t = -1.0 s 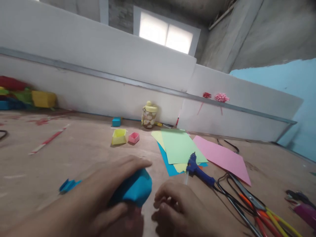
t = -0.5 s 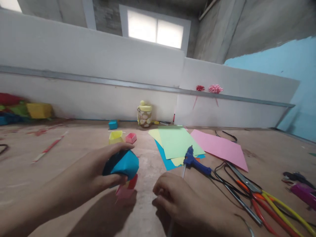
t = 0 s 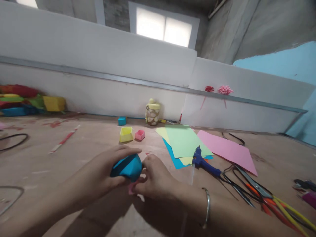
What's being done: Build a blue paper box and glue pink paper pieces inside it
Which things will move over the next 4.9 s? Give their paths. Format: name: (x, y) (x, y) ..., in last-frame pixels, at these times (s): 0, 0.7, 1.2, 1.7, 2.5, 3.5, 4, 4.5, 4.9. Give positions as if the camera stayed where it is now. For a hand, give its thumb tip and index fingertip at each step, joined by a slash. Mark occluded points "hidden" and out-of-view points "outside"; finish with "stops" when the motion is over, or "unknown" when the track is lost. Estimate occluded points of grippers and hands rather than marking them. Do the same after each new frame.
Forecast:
open blue paper box: (128, 168) (136, 177) (135, 171) (138, 168) (141, 164) (141, 171) (140, 172) (143, 175) (145, 171)
folded pink paper figure: (134, 187) (138, 183) (141, 179) (141, 179) hidden hidden (148, 186) (150, 182) (151, 179)
left hand: (125, 176)/(139, 155) (132, 184)/(145, 162) (130, 179)/(146, 158) unknown
right hand: (130, 194)/(136, 185) (154, 182)/(151, 169) (153, 183)/(151, 171) (151, 185)/(150, 170) (146, 179)/(148, 149) (151, 178)/(143, 158) (156, 166)/(147, 151) (156, 171)/(147, 150) (147, 181)/(142, 153)

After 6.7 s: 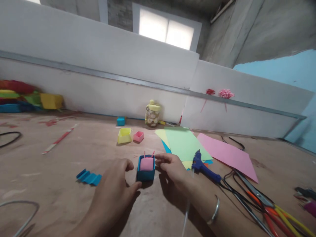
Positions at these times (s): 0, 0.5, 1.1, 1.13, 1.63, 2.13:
open blue paper box: (146, 170) (143, 171) (145, 168) (145, 168) (152, 157) (147, 163)
folded pink paper figure: (147, 164) (145, 166) (146, 163) (145, 162) (150, 155) (147, 162)
left hand: (136, 180)/(134, 170) (138, 178)/(142, 167) (137, 180)/(144, 176) (137, 182)/(145, 175) (139, 192)/(146, 187) (138, 184)/(147, 174)
right hand: (155, 165)/(153, 158) (152, 164)/(151, 160) (147, 180)/(147, 159) (148, 179)/(148, 159) (162, 167)/(154, 149) (159, 174)/(150, 153)

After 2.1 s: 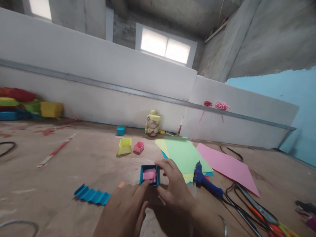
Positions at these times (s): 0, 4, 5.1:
open blue paper box: (150, 176) (147, 189) (147, 193)
folded pink paper figure: (150, 175) (148, 185) (147, 189)
dark blue hot glue gun: (203, 180) (214, 167) (180, 173)
left hand: (140, 201)/(149, 188) (147, 184)/(145, 195) (145, 181)/(143, 197)
right hand: (162, 189)/(153, 166) (217, 178)/(212, 174) (185, 180)/(182, 193)

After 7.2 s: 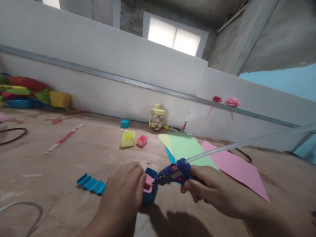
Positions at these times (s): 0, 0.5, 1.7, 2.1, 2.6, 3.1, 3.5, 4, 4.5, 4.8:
dark blue hot glue gun: (176, 173) (173, 175) (172, 176) (174, 177) (172, 178) (197, 157) (197, 148) (202, 159) (202, 162) (202, 162)
left hand: (142, 174)/(142, 186) (141, 174)/(143, 185) (141, 176)/(142, 188) (143, 175)/(143, 187) (141, 175)/(142, 186) (145, 179)/(147, 191) (152, 182)/(149, 191) (151, 188)/(153, 191) (148, 191)/(152, 187) (148, 188)/(153, 186)
right hand: (186, 185)/(184, 193) (183, 184)/(183, 194) (180, 186)/(187, 197) (181, 186)/(186, 196) (181, 187)/(184, 196) (204, 165)/(205, 180) (200, 157)/(195, 155) (204, 164)/(203, 159) (157, 184)/(145, 180) (157, 182)/(154, 190)

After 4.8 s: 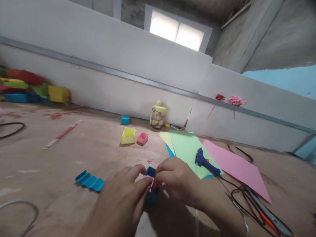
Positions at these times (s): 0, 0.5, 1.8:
folded pink paper figure: (152, 184) (151, 184) (169, 182)

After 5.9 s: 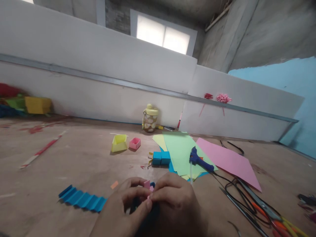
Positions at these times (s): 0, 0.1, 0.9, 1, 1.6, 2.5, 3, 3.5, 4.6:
open blue paper box: (147, 203) (146, 204) (146, 205) (145, 206) (144, 206) (145, 207) (146, 208) (146, 209) (141, 208)
folded pink paper figure: (149, 190) (148, 190) (146, 192) (146, 190) (146, 192) (146, 193) (147, 193) (148, 195) (142, 200)
right hand: (150, 201)/(148, 205) (152, 199)/(149, 205) (153, 198)/(150, 200) (153, 198)/(150, 200) (148, 204)/(146, 201) (147, 204)/(149, 201) (148, 204)/(151, 203) (146, 206)/(153, 206) (154, 214)/(153, 181)

